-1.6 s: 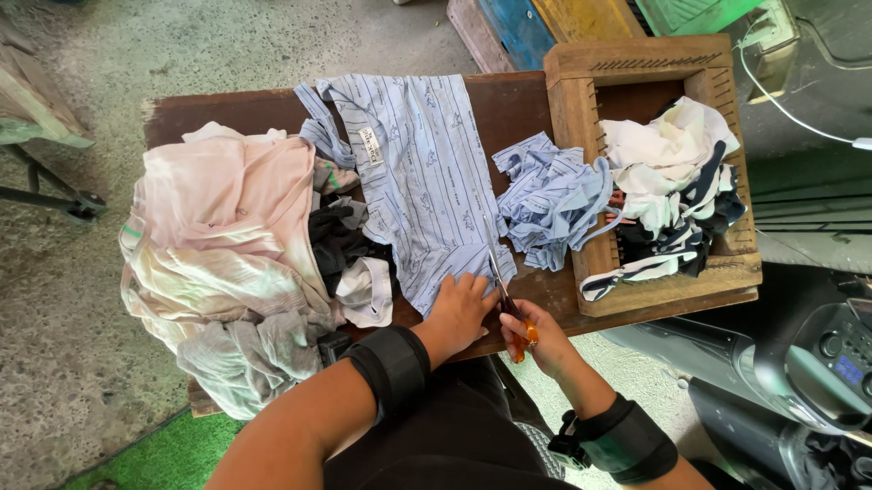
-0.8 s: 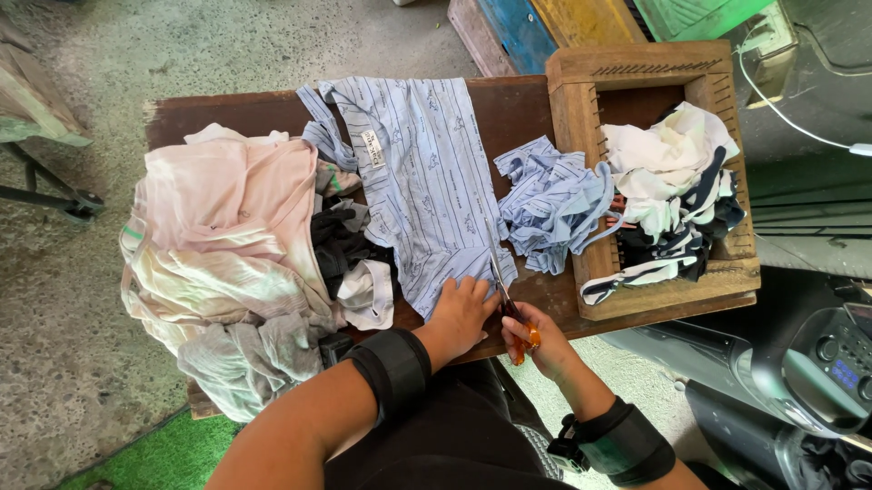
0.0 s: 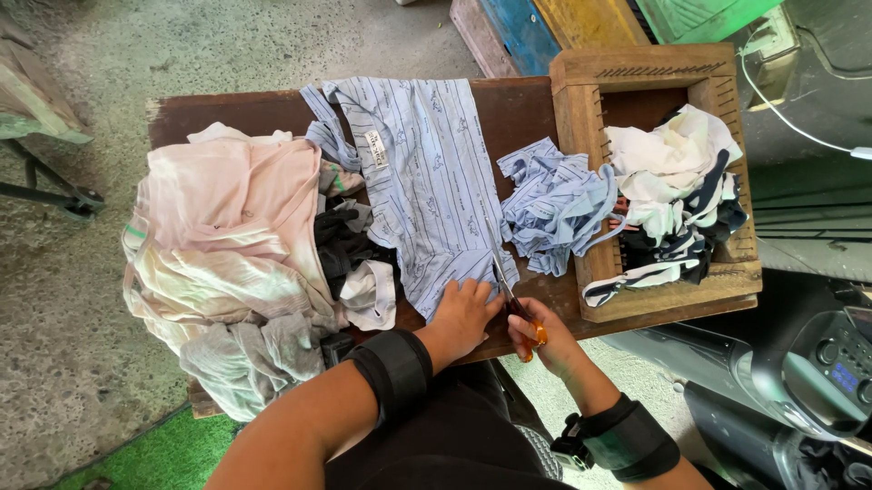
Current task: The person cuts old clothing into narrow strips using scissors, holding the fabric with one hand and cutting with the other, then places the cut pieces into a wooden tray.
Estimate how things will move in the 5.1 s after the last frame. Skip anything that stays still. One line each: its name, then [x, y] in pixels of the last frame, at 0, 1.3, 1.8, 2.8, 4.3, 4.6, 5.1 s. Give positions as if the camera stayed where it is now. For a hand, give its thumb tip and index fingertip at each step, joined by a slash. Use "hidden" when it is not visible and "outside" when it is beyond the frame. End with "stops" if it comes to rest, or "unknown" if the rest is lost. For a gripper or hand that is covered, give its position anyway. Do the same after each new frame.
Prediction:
left hand: [484, 336]/[501, 294] [483, 336]/[496, 305] [485, 324]/[491, 284] [476, 327]/[497, 275] [470, 318]/[486, 282] [470, 325]/[489, 279] [470, 321]/[495, 282]

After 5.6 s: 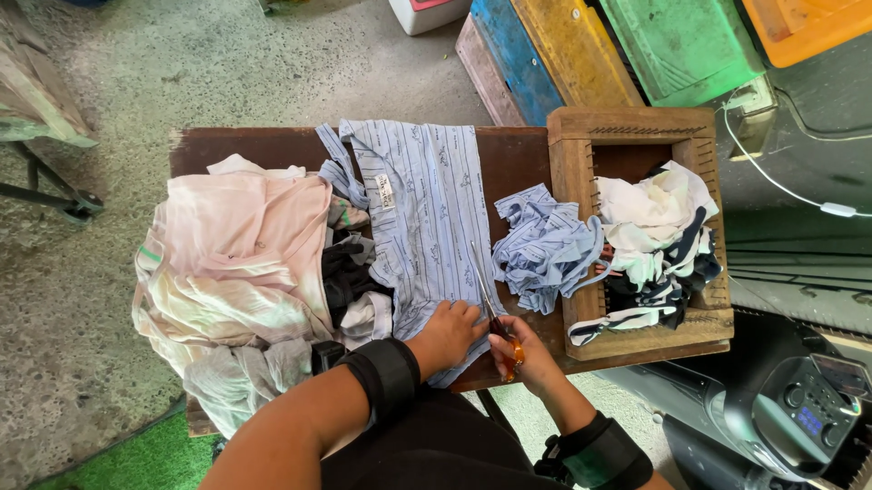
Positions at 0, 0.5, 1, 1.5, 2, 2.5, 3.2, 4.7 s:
orange-handled scissors: [492, 317] [492, 309] [490, 299] [489, 301] [489, 299] [487, 299] [488, 291] [490, 279]
left hand: [465, 351]/[485, 321] [466, 351]/[479, 331] [469, 351]/[476, 340] [470, 340]/[480, 297] [470, 335]/[479, 297] [467, 341]/[478, 304] [466, 345]/[473, 316] [469, 354]/[476, 329]
right hand: [490, 336]/[492, 326] [492, 327]/[492, 319] [490, 313]/[488, 309] [490, 320]/[489, 309] [487, 318]/[487, 308] [486, 316]/[485, 310] [485, 306]/[485, 302] [488, 294]/[486, 294]

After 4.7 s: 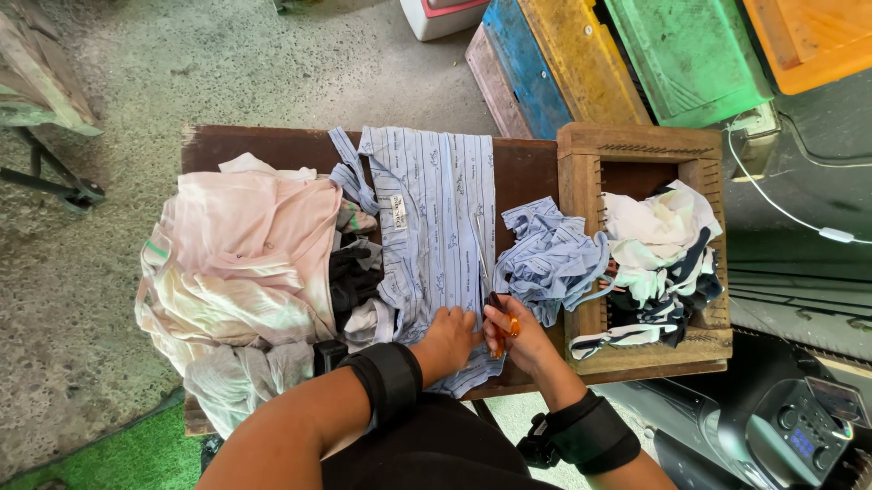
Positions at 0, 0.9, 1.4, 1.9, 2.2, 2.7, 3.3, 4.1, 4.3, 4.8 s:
orange-handled scissors: [490, 291] [486, 286] [487, 282] [487, 277] [489, 274] [491, 309] [484, 296] [486, 283] [486, 282] [490, 277]
left hand: [466, 365]/[474, 340] [470, 334]/[469, 306] [469, 335]/[469, 306] [468, 335]/[469, 305] [469, 336]/[470, 307] [468, 350]/[478, 303] [465, 332]/[471, 293] [463, 329]/[470, 300] [463, 325]/[473, 299] [464, 323]/[469, 307]
right hand: [488, 307]/[486, 306] [486, 304]/[482, 302] [484, 299]/[482, 296] [486, 292]/[484, 288] [487, 287]/[485, 286] [491, 323]/[486, 319] [480, 314]/[479, 308] [489, 300]/[484, 299] [488, 299]/[484, 297] [490, 293]/[486, 292]

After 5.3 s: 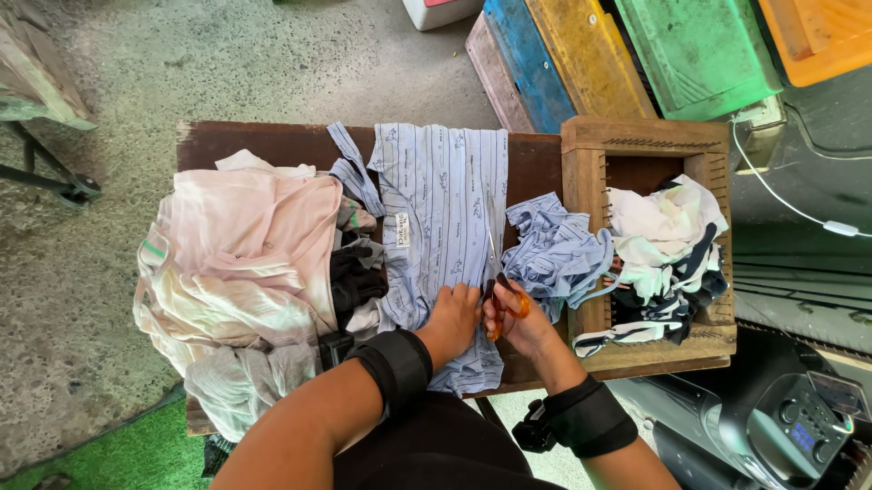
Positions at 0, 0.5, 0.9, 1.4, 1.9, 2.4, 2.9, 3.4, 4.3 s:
orange-handled scissors: [497, 272] [499, 270] [498, 276] [499, 306] [494, 298] [494, 295] [495, 290] [496, 285] [496, 269]
left hand: [468, 327]/[470, 312] [468, 335]/[471, 315] [466, 339]/[471, 320] [466, 350]/[470, 320] [467, 336]/[482, 294] [462, 348]/[475, 312] [459, 351]/[472, 315] [458, 344]/[471, 317] [456, 344]/[464, 324]
right hand: [500, 285]/[494, 292] [501, 281]/[496, 291] [500, 290]/[495, 299] [502, 321]/[496, 328] [496, 317]/[486, 318] [497, 313]/[490, 315] [496, 306]/[490, 310] [497, 298]/[493, 308] [497, 278]/[491, 294]

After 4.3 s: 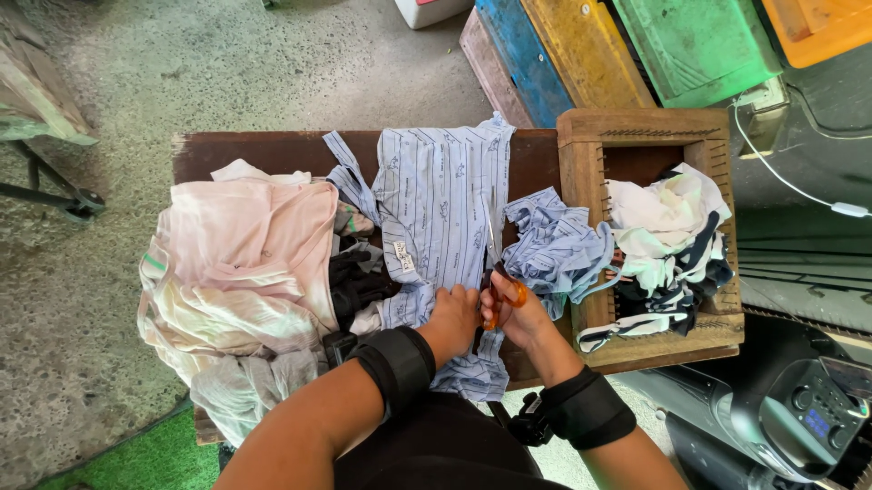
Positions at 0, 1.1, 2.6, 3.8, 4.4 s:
orange-handled scissors: [496, 264] [494, 270] [493, 253] [498, 242] [497, 286]
left hand: [461, 341]/[469, 320] [469, 301]/[479, 257] [464, 297]/[473, 272] [466, 312]/[475, 278] [472, 226]/[478, 204]
right hand: [498, 272]/[493, 289] [494, 284]/[489, 290] [492, 262]/[483, 276] [501, 248]/[498, 266] [499, 300]/[493, 301]

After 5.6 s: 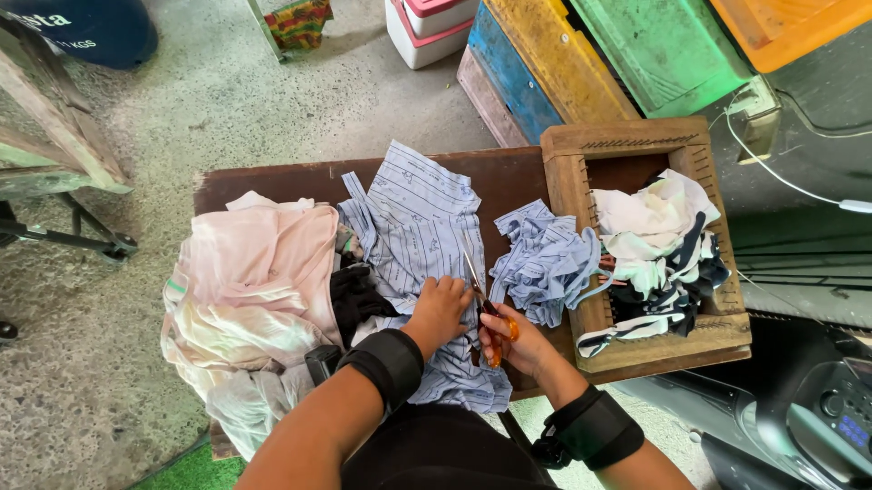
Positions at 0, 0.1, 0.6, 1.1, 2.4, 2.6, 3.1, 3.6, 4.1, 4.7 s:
orange-handled scissors: [484, 301] [483, 300] [478, 299] [478, 292] [478, 278] [480, 277] [477, 271] [476, 272] [476, 265] [478, 260]
left hand: [463, 330]/[466, 289] [462, 331]/[467, 294] [464, 329]/[466, 298] [463, 328]/[467, 298] [461, 337]/[464, 304] [461, 297]/[466, 279] [462, 311]/[462, 281] [457, 317]/[464, 288] [456, 314]/[466, 291] [462, 278]/[463, 263]
right hand: [484, 316]/[481, 317] [482, 314]/[479, 315] [479, 312]/[477, 314] [482, 307]/[477, 310] [479, 291]/[477, 299] [484, 291]/[480, 294] [477, 286]/[476, 286] [476, 286]/[476, 287] [475, 276]/[474, 283] [477, 273]/[479, 277]

